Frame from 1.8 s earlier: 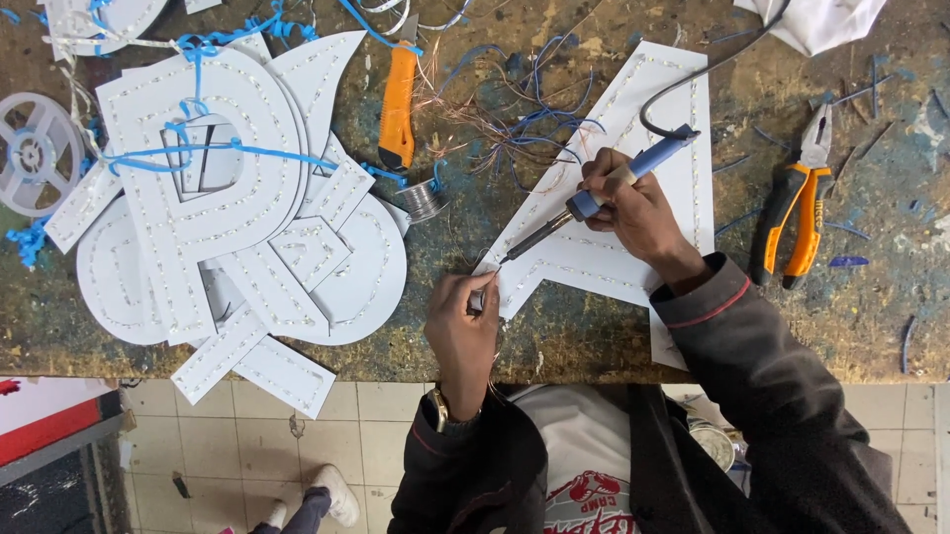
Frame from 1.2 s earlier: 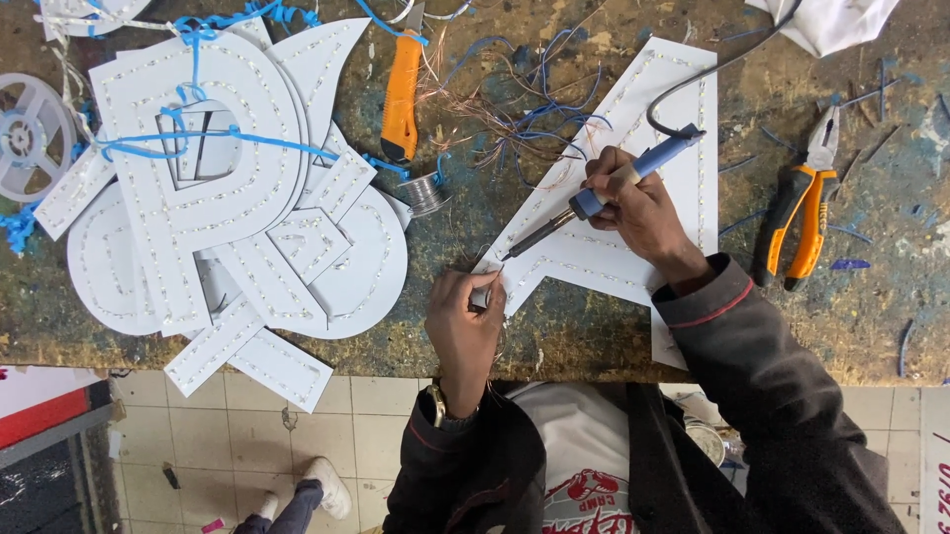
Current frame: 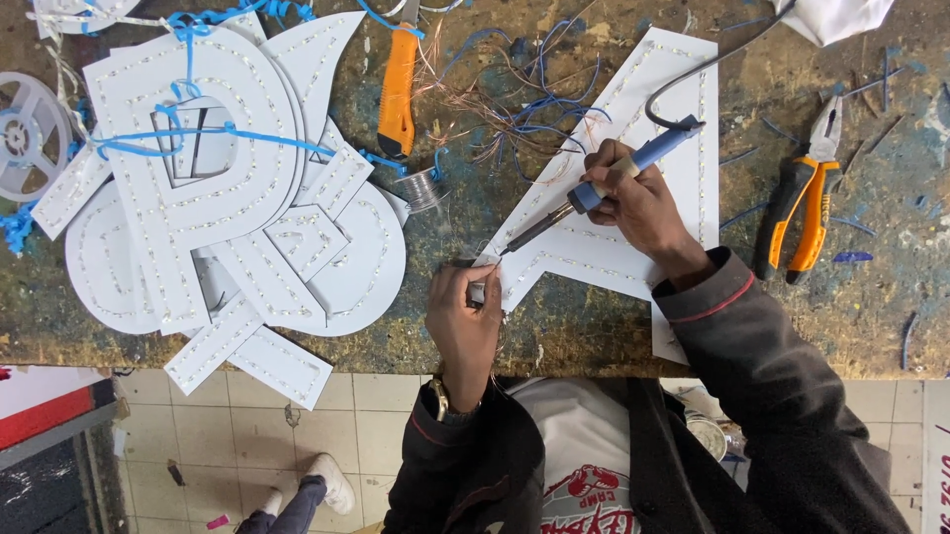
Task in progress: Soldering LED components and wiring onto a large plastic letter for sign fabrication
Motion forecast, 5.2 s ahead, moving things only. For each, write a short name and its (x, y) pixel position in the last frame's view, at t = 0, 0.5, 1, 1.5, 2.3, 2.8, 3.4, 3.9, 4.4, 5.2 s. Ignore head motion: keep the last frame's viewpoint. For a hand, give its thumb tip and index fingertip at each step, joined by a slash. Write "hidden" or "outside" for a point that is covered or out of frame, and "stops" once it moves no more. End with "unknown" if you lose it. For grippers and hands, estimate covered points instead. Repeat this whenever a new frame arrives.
blue soldering iron: (592, 193) (606, 181) (626, 167) (612, 173) (603, 180) (601, 180) (602, 180) (601, 180) (602, 180) (619, 172)
short brown wire: (482, 286) (466, 286) (475, 277) (483, 269) stops
left hand: (492, 274)/(491, 270) (475, 282)/(474, 273) (482, 225)/(487, 221) (494, 254)/(497, 243) stops
right hand: (593, 174)/(590, 181) (612, 164)/(609, 166) (635, 143)/(639, 151) (627, 142)/(621, 159) (610, 152)/(606, 168) (611, 153)/(605, 168) (614, 153)/(607, 168) (612, 152)/(604, 169) (613, 148)/(606, 166) (635, 138)/(627, 155)

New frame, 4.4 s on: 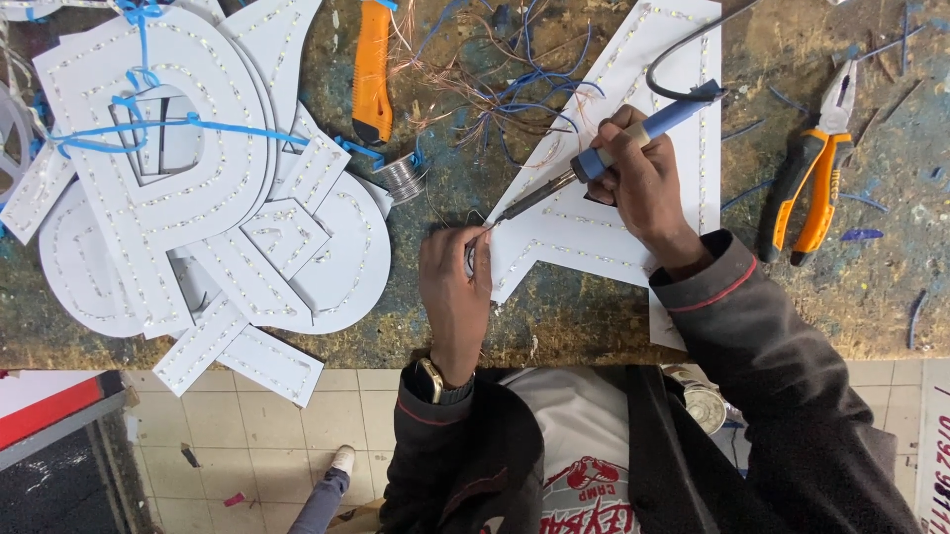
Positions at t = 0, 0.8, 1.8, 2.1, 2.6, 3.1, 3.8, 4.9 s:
blue soldering iron: (594, 163) (612, 154) (694, 106) (712, 99) (705, 100) (689, 106) (605, 154) (596, 157)
left hand: (485, 241)/(483, 231) (486, 240)/(484, 232) (450, 190)/(440, 177) (472, 108)/(458, 104) outside (375, 116)/(402, 77) (466, 240)/(468, 238) (471, 227)/(475, 226)
right hand: (605, 128)/(598, 147) (629, 116)/(620, 135) (736, 68)/(717, 89) (753, 63)/(731, 82) (743, 67)/(722, 84) (726, 72)/(705, 91) (617, 127)/(602, 138) (607, 132)/(593, 143)

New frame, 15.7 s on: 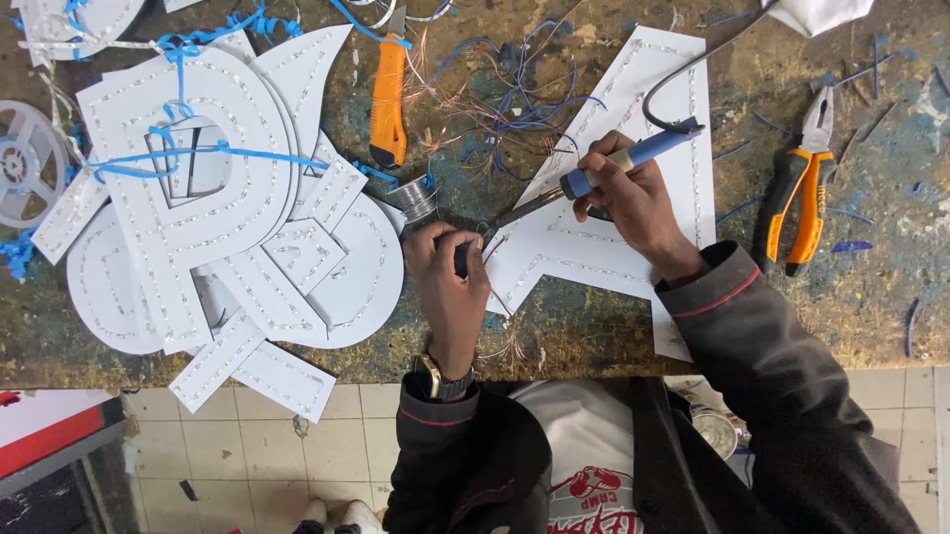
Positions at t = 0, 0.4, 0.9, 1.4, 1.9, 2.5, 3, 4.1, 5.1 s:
left hand: (477, 240)/(477, 243) (473, 240)/(473, 243) (477, 236)/(479, 241) (479, 238)/(478, 241) (479, 236)/(479, 242) (478, 237)/(477, 241) (478, 237)/(477, 241) (500, 256)/(499, 254) (498, 257)/(497, 256)
right hand: (596, 157)/(580, 167) (597, 157)/(582, 167) (597, 156)/(584, 165) (599, 159)/(585, 166) (599, 156)/(585, 167) (597, 155)/(584, 165) (598, 155)/(583, 166) (608, 156)/(607, 165) (605, 157)/(605, 165)

